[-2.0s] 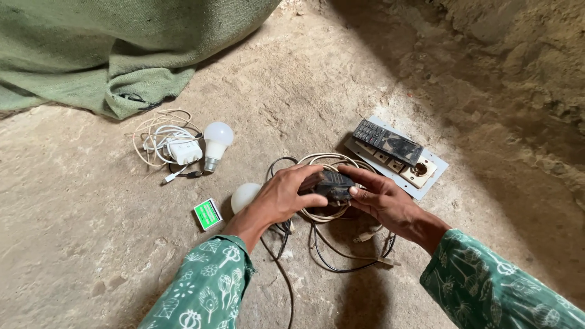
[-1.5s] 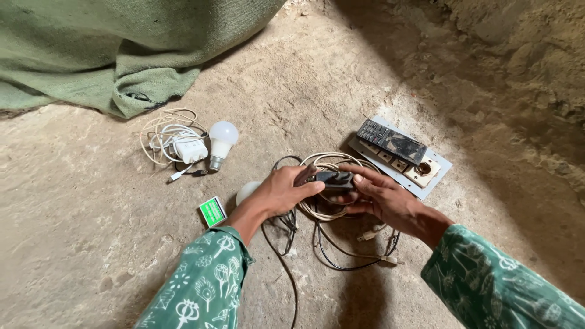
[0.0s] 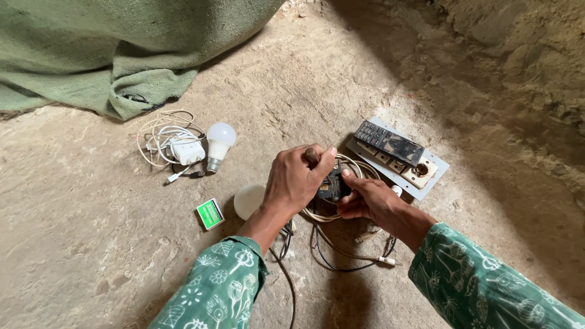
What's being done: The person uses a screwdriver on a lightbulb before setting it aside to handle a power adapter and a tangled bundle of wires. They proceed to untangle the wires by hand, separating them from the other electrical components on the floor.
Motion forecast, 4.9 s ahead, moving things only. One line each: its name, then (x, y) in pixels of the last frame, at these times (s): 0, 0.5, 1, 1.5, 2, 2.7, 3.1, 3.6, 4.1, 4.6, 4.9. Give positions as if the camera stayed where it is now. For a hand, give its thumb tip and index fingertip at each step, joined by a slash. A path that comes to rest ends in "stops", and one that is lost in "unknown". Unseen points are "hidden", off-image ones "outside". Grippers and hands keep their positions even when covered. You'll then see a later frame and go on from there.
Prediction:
brown-handled screwdriver: (313, 158) (315, 168) (314, 168) (311, 172) (310, 172) (310, 175) (310, 170) (309, 167) (307, 169) (306, 170) (300, 164)
left hand: (330, 153)/(312, 176) (336, 164)/(317, 176) (335, 164)/(315, 174) (329, 169)/(315, 182) (331, 171)/(317, 183) (332, 178)/(321, 186) (333, 172)/(322, 183) (332, 169)/(320, 183) (329, 165)/(318, 183) (328, 170)/(325, 183) (323, 157)/(316, 175)

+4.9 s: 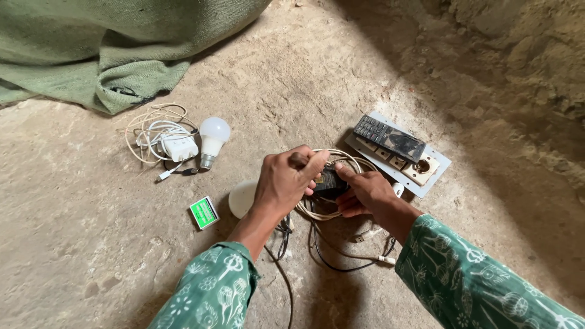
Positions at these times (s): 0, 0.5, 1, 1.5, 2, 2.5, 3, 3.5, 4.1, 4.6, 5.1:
black power adapter with cord: (330, 182) (334, 187) (335, 186) (338, 185) (330, 183) (352, 154) (355, 157) (325, 165) (352, 152) (354, 179) (383, 173)
brown-handled screwdriver: (299, 161) (307, 165) (307, 166) (310, 170) (298, 168) hidden hidden hidden hidden hidden hidden
left hand: (323, 154)/(316, 171) (326, 163)/(319, 167) (325, 165)/(319, 169) (331, 168)/(326, 172) (315, 160)/(309, 159) (334, 199)/(319, 135) (322, 170)/(323, 154) (323, 143)/(332, 158) (319, 179)/(333, 158) (360, 135)/(353, 123) (309, 142)/(322, 129)
right hand: (340, 167)/(343, 187) (342, 168)/(343, 188) (339, 166)/(344, 189) (341, 166)/(344, 190) (343, 168)/(346, 189) (370, 144)/(363, 163) (377, 144)/(365, 164) (344, 153)/(353, 115) (367, 134)/(358, 132) (361, 145)/(353, 127) (371, 137)/(375, 99)

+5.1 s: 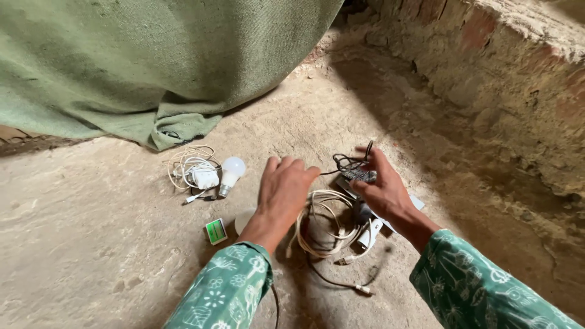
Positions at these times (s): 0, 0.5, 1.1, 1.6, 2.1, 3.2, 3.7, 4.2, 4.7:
left hand: (303, 183)/(314, 173) (312, 186)/(301, 187) (327, 154)/(320, 161) (316, 160)/(319, 149) (333, 154)/(332, 168) (330, 178)/(322, 185) (324, 196)/(321, 210) (326, 179)/(323, 192) (322, 203)/(316, 219)
right hand: (352, 182)/(356, 153) (358, 167)/(362, 167) (352, 173)/(349, 158) (343, 161)/(336, 144) (345, 152)/(336, 142) (371, 196)/(369, 184) (388, 151)/(374, 149) (368, 172)/(378, 146) (376, 216)/(371, 201)

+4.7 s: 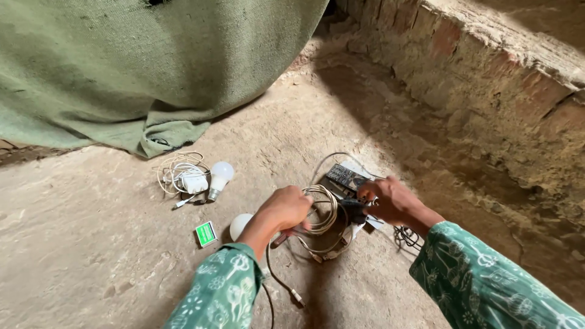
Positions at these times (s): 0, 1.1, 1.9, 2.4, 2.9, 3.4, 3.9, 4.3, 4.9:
black power adapter with cord: (355, 209) (369, 131) (358, 191) (351, 175) (353, 166) (363, 203) (366, 171) (356, 200) (358, 171)
coiled off-white USB cable: (316, 209) (329, 209) stops
left hand: (311, 199)/(306, 216) (335, 200)/(338, 172) (311, 176)/(310, 187) (353, 191)/(352, 191) (363, 203)/(369, 200) (332, 195)/(320, 192) (354, 195)/(351, 204) (339, 195)/(341, 197) (343, 194)/(342, 199)
right hand: (364, 211)/(359, 197) (381, 135)/(372, 144) (375, 198)/(363, 180) (358, 187)/(365, 168) (377, 162)/(362, 171) (371, 189)/(352, 196) (380, 165)/(377, 160) (381, 190)/(357, 188) (371, 183)/(370, 160)

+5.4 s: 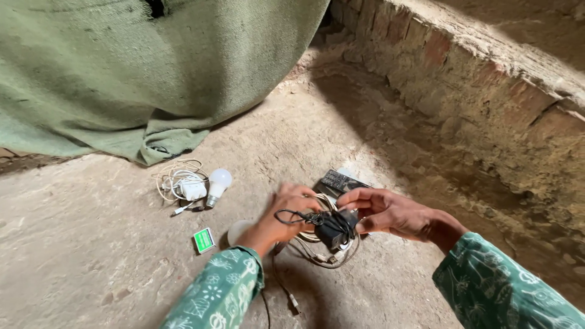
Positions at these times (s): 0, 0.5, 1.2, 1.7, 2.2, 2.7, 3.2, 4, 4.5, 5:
black power adapter with cord: (335, 228) (340, 212) (362, 186) (371, 184) (381, 193) stops
coiled off-white USB cable: (316, 219) (316, 219) (316, 219) (316, 219) (307, 211) (278, 210) (251, 203) (232, 188) (255, 198) (254, 205)
left hand: (316, 229)/(320, 218) (324, 204)/(315, 201) (353, 198)/(347, 190) (349, 206)/(356, 178) (290, 215)/(295, 216) (285, 211)/(283, 199) (277, 206)/(279, 191) (272, 205)/(273, 215) (256, 202)/(269, 208) (254, 202)/(265, 208)
right hand: (360, 229)/(342, 208) (350, 224)/(337, 193) (369, 202)/(374, 183) (375, 194)/(383, 187) (347, 209)/(346, 195) (320, 217)/(322, 197) (314, 187)/(312, 190) (315, 186)/(313, 189) (327, 197)/(325, 199) (323, 206)/(322, 207)

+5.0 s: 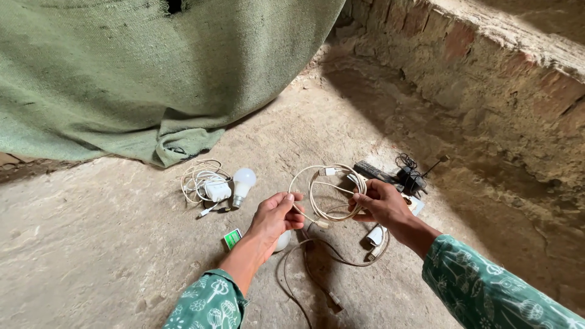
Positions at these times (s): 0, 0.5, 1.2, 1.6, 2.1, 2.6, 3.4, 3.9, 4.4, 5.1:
brown-handled screwdriver: hidden hidden (294, 215) (295, 198) (327, 219) (323, 221) (326, 216) (329, 212) (330, 212) hidden
coiled off-white USB cable: (334, 192) (330, 215) (329, 215) (332, 213) (332, 213) (335, 216) (335, 213) stops
left hand: (290, 196)/(301, 200) (318, 199)/(320, 212) (306, 230)/(307, 230) (300, 207)/(291, 195) (316, 227)/(318, 219) (319, 230)/(318, 222) (307, 232)/(305, 242) (323, 217)/(322, 210) (320, 213)/(314, 219) (324, 209)/(321, 211)
right hand: (358, 196)/(356, 197) (333, 223)/(331, 215) (342, 214)/(344, 221) (344, 203)/(347, 211) (346, 193)/(346, 201) (335, 208)/(341, 214) (340, 201)/(339, 202) (347, 199)/(352, 205) (347, 197)/(352, 203) (349, 202)/(353, 208)

